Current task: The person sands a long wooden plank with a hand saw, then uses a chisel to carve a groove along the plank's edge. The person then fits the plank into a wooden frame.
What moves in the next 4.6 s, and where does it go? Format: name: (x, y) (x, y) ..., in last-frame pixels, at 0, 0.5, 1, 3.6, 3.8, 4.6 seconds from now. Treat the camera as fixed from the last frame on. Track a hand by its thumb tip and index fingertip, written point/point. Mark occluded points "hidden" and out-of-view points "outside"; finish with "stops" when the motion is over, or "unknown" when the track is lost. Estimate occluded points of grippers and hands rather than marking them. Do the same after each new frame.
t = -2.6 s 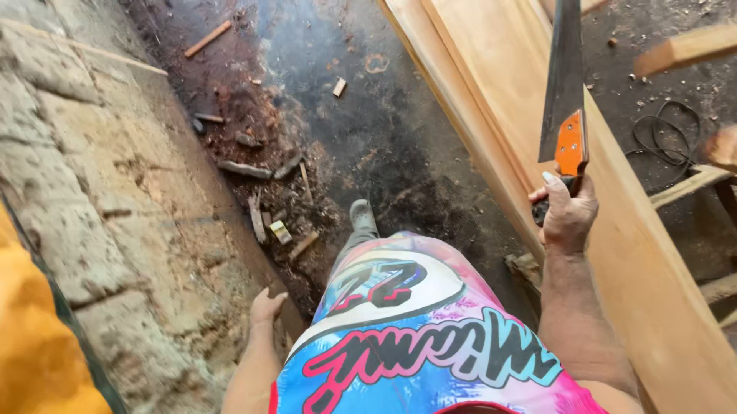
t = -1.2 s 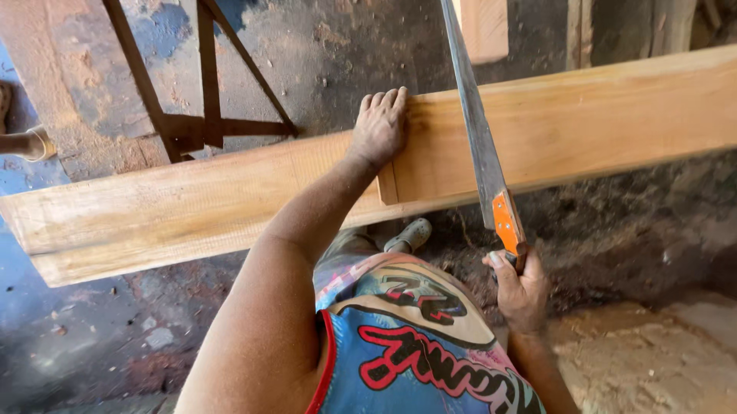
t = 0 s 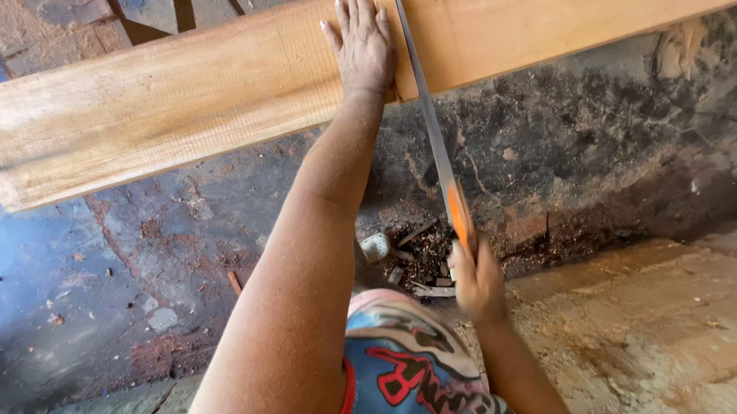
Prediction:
hand saw with orange handle: (439, 149) (427, 89) (423, 57) (430, 77) (431, 118) (485, 70)
long smooth wooden plank: (541, 29) (541, 29) (541, 29) (541, 29) (541, 29) outside
right hand: (463, 250)/(459, 245) (441, 161)/(438, 165) (438, 123)/(435, 126) (436, 162)/(449, 152) (438, 207)/(450, 200) (466, 171)/(480, 161)

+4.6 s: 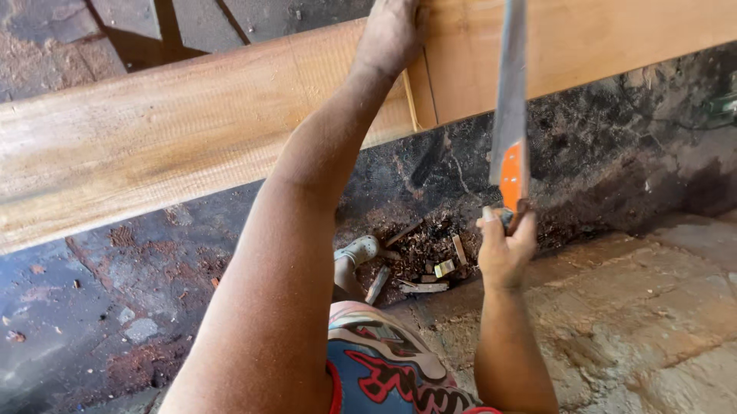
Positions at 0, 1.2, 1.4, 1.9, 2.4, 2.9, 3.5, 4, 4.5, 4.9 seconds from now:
hand saw with orange handle: (510, 115) (452, 126) (449, 140) (451, 174) (455, 205) (454, 195) (456, 200) (455, 183) (453, 174) (445, 80)
long smooth wooden plank: (587, 40) (567, 71) stops
left hand: (420, 6)/outside (410, 92)/(386, 56) (410, 91)/(386, 53) (410, 74)/(385, 41) (407, 75)/(385, 42) (410, 74)/(388, 42) (410, 69)/(386, 36) (413, 76)/(391, 44) (412, 72)/(390, 42) (417, 72)/(397, 40)
right hand: (487, 209)/(501, 200) (467, 215)/(467, 202) (465, 225)/(463, 211) (471, 266)/(473, 254) (477, 307)/(471, 296) (471, 286)/(468, 273) (475, 302)/(470, 291) (472, 280)/(468, 272) (472, 273)/(468, 269) (457, 175)/(453, 168)

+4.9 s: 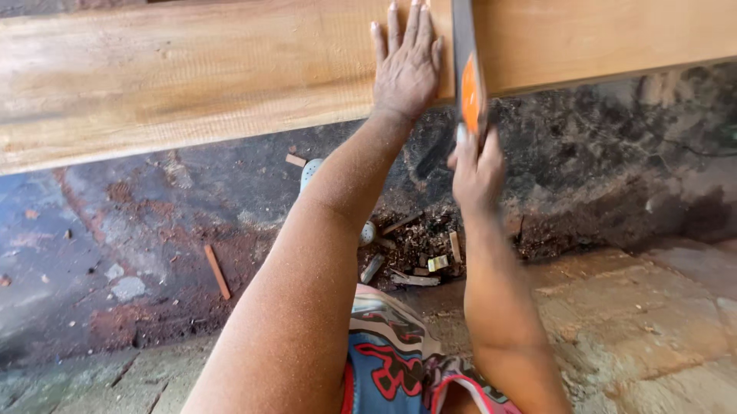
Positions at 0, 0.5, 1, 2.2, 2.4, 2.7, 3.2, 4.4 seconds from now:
hand saw with orange handle: (466, 52) (466, 32) (465, 80) (532, 242) (495, 216) (413, 144) (429, 142) (652, 181)
long smooth wooden plank: (599, 37) (599, 37) (599, 37) (532, 73) (549, 65) (588, 20) stops
left hand: (439, 40)/(422, 5) (438, 40)/(420, 7) (437, 40)/(419, 7) (439, 67)/(485, 46) (441, 26)/outside (333, 17)/outside (409, 135)/(399, 104) (329, 102)/(327, 75)
right hand: (468, 151)/(464, 146) (470, 142)/(467, 137) (476, 182)/(471, 174) (454, 342)/(463, 336) (450, 325)/(455, 323) (417, 260)/(438, 253) (428, 242)/(451, 234) (528, 261)/(531, 253)

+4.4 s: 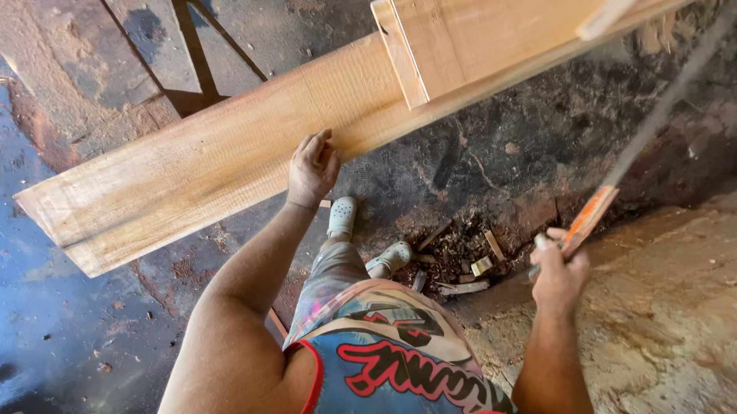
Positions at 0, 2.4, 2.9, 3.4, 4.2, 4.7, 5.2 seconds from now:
hand saw with orange handle: (637, 140) (455, 160) (442, 137) (434, 109) (459, 161) (613, 38) outside
right hand: (545, 241)/(547, 233) (494, 260)/(487, 256) (486, 221)/(472, 218) (472, 187)/(466, 187) (496, 264)/(493, 262) (594, 183)/(579, 177) outside

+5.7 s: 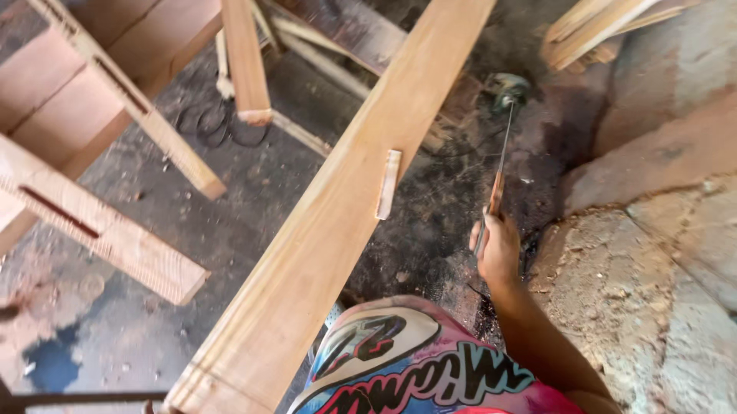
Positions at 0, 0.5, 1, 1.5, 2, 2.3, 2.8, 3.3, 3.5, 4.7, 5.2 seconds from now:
hand saw with orange handle: (501, 173) (395, 14) (355, 2) (348, 9) hidden hidden hidden (350, 21) stops
small wooden offcut strip: (388, 184) (388, 184) (388, 184) (388, 184) (379, 197) (368, 198) (367, 183) (447, 226) (455, 244) hidden hidden
right hand: (489, 216)/(483, 214) (390, 95)/(394, 80) (355, 62)/(361, 55) (357, 66)/(356, 52) (376, 201)/(370, 176) (361, 227)/(355, 205) (363, 196)/(372, 168) (437, 182)/(448, 173) (394, 160)/(405, 142) (356, 161)/(368, 138) (355, 163)/(366, 140)

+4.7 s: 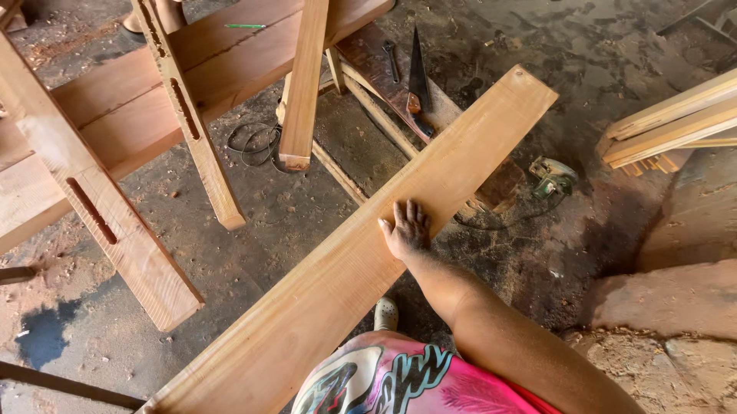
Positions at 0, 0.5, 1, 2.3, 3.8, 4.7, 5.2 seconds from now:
long smooth wooden plank: (368, 247) (368, 249) (380, 251) (383, 253) (378, 254) (371, 250) (375, 245)

